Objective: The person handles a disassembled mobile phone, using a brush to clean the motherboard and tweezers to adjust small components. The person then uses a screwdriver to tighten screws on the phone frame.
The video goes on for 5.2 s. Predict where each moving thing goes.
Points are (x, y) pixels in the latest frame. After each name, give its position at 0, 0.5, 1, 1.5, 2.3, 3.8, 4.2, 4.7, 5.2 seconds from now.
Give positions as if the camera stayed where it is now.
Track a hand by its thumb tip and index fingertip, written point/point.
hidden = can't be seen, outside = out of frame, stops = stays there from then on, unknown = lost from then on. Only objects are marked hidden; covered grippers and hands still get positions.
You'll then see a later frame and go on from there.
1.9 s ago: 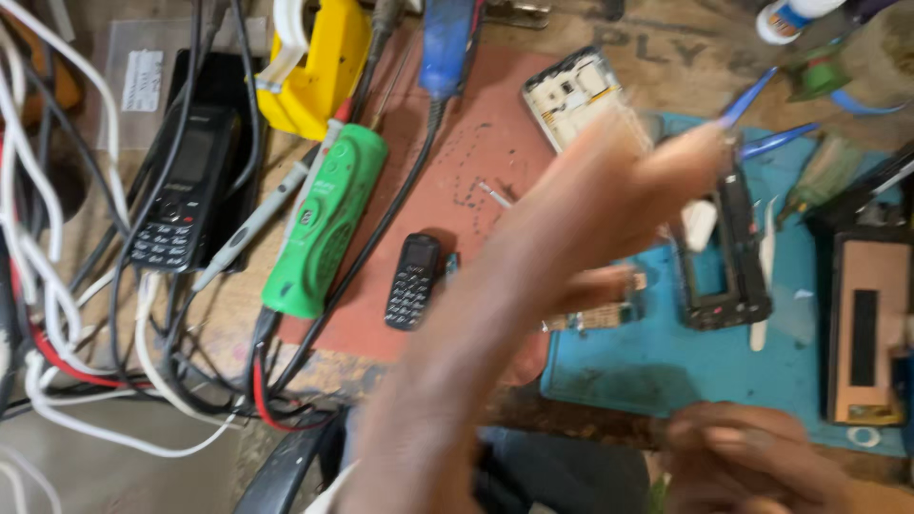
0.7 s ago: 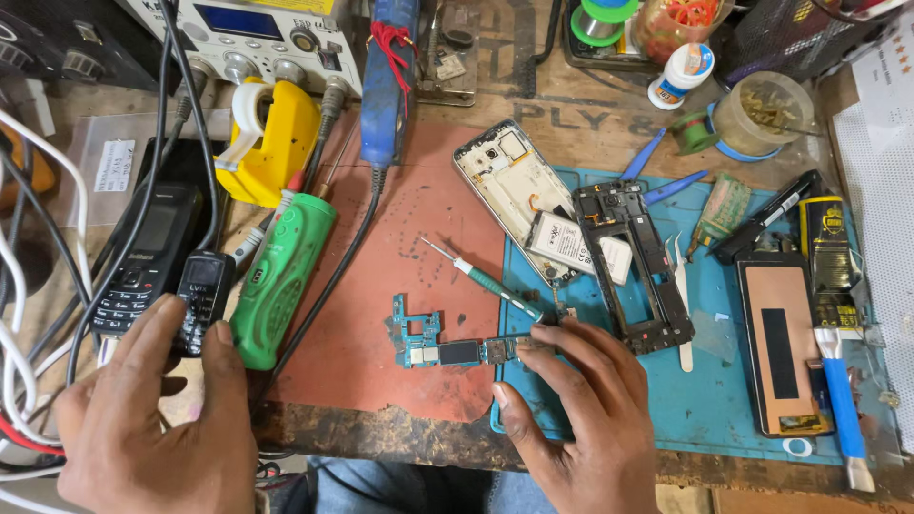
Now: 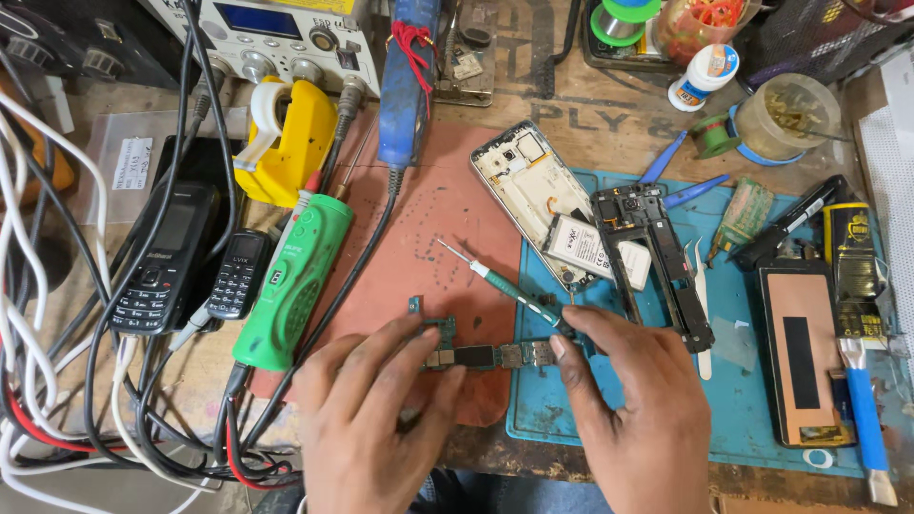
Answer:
blue phone motherboard: (493, 356) (473, 356) (470, 381) (426, 415) (454, 383) (391, 414) (393, 417) (366, 433) (310, 464)
green screwdriver: (507, 288) (502, 285) (545, 286) (606, 357) (596, 352) stops
black phone midframe: (653, 267) (653, 267) (653, 267) (653, 267) (653, 267) (653, 267) (653, 267) (677, 249) (474, 334)
left hand: (451, 374)/(427, 330) (453, 379)/(431, 303) (454, 409)/(374, 307) (422, 464)/(266, 365) (415, 414)/(396, 318) (429, 463)/(373, 353) (418, 466)/(357, 356) (408, 479)/(351, 362) (264, 483)/(346, 370)
right hand: (557, 351)/(576, 320) (530, 343)/(537, 300) (568, 326)/(596, 283) (631, 408)/(664, 366) (640, 387)/(655, 348) (697, 317)/(719, 288) (627, 324)/(744, 264) (658, 324)/(777, 256) (520, 418)/(612, 327)

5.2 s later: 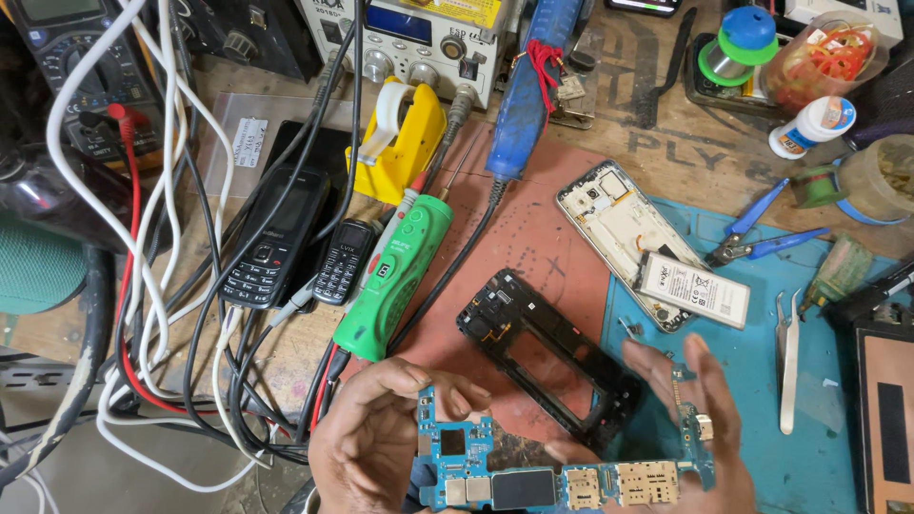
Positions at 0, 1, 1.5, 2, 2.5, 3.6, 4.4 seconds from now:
blue phone motherboard: (554, 485) (575, 489) (638, 383) (642, 388) (633, 390) (667, 403) (636, 351)
black phone midframe: (548, 358) (548, 358) (544, 355) (498, 360) (500, 353) (498, 388) (532, 360)
left hand: (350, 478)/(419, 375) (503, 496)/(482, 360) (636, 469)/(599, 390) (509, 480)/(517, 438) (558, 388)/(477, 292) (501, 387)/(484, 350) (522, 339)/(528, 315)
right hand: (578, 450)/(699, 374) (634, 489)/(634, 473) (671, 435)/(699, 407) (664, 437)/(683, 404) (655, 436)/(678, 407) (688, 446)/(706, 414) (665, 404)/(661, 391)

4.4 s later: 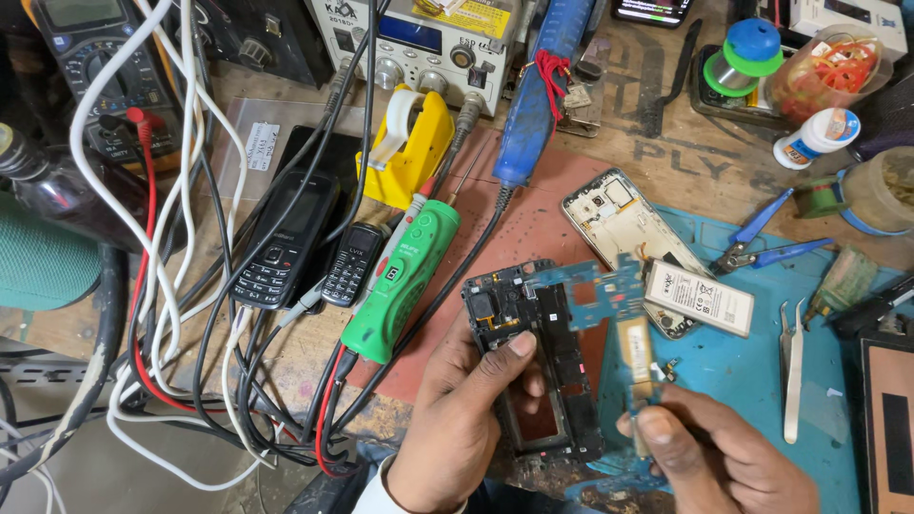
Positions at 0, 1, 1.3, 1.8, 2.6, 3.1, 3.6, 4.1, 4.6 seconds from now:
blue phone motherboard: (634, 357) (576, 360) (579, 361) (583, 369) (596, 404) (599, 410) (603, 417) (601, 412) (590, 401)
black phone midframe: (531, 364) (540, 378) (543, 377) (548, 386) (559, 412) (562, 417) (563, 420) (572, 428) (560, 421)
left hand: (522, 343)/(529, 319) (513, 336)/(500, 269) (516, 335)/(505, 272) (516, 339)/(525, 293) (561, 376)/(565, 351) (560, 384)/(567, 355) (568, 395)/(573, 368) (528, 363)/(553, 354) (495, 340)/(531, 357)
right hand: (663, 410)/(658, 398) (598, 408)/(617, 375) (602, 409)/(620, 371) (609, 397)/(625, 358) (596, 366)/(601, 323) (604, 376)/(602, 334) (593, 376)/(594, 341) (606, 410)/(609, 380) (614, 439)/(615, 399)

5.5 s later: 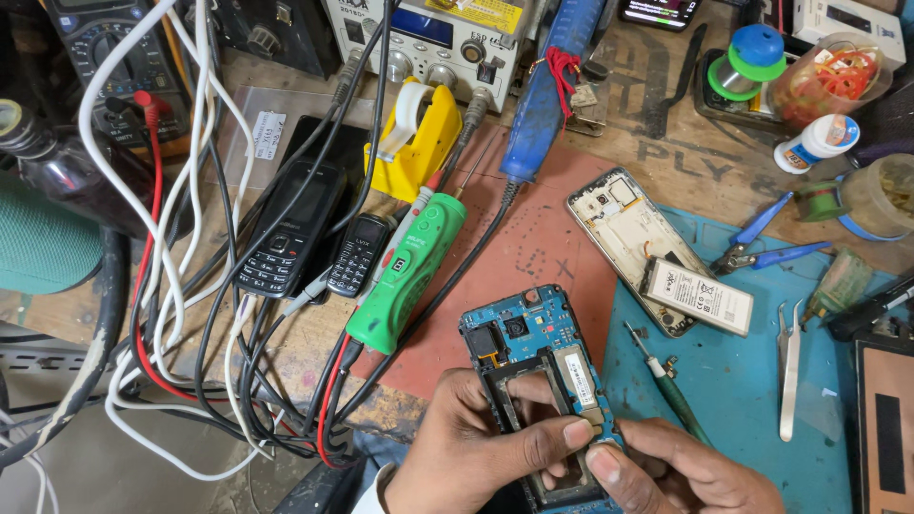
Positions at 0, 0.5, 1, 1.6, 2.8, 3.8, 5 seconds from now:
blue phone motherboard: (580, 385) (577, 381) (583, 386) (576, 364) (526, 357) (588, 434) (742, 428)
black phone midframe: (543, 403) (541, 397) (543, 399) (543, 381) (486, 372) (482, 351) (493, 371)
left hand: (575, 438)/(584, 422) (568, 428)/(570, 417) (567, 435)/(570, 411) (529, 365)/(528, 311) (407, 324)/(534, 318) (443, 331)/(494, 283) (426, 333)/(533, 334)
right hand: (607, 458)/(604, 426) (609, 494)/(597, 469) (608, 492)/(604, 474) (612, 461)/(629, 418) (542, 479)/(572, 416) (675, 471)/(703, 453) (733, 456)/(767, 439)

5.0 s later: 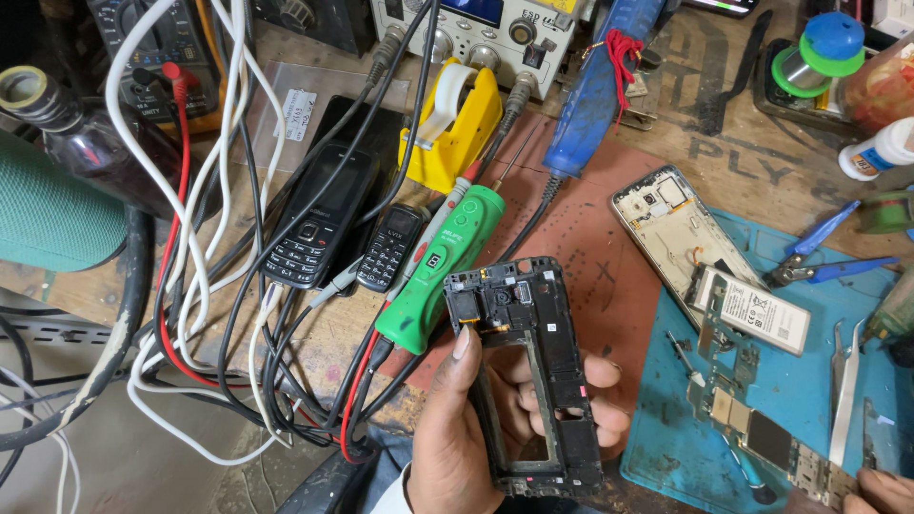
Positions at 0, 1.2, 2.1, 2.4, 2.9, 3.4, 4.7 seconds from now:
blue phone motherboard: (778, 448) (532, 491) (549, 500) (551, 499) (552, 499) (549, 495) (562, 494)
black phone midframe: (526, 378) (535, 391) (549, 424) (553, 425) (552, 424) (553, 409) (593, 332)
left hand: (456, 335)/(569, 341) (519, 349)/(558, 340) (561, 373)/(574, 356) (571, 385)/(580, 349) (558, 385)/(577, 356) (548, 359)/(558, 329) (537, 373)/(537, 325)
right hand: (765, 476)/(807, 462) (722, 476)/(745, 464) (724, 480)/(744, 468) (724, 479)/(745, 467) (725, 482)/(745, 470) (720, 485)/(740, 474) (677, 483)/(680, 492)

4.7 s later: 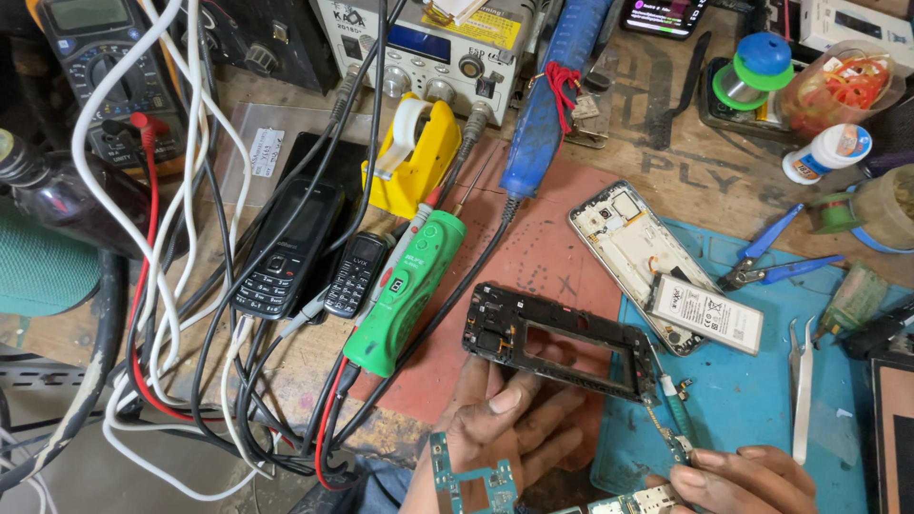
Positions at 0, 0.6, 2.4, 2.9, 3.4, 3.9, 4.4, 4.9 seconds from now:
blue phone motherboard: (550, 507) (573, 486) (567, 479) (571, 452) (573, 444) (577, 438) stops
blue-handled brush: hidden hidden hidden hidden outside (685, 471) (714, 448) (653, 476)
left hand: (511, 386)/(514, 339) (413, 442)/(415, 364) (459, 461)/(455, 416) (528, 488)/(477, 401) (532, 479)/(479, 400) (543, 475)/(487, 394) stops

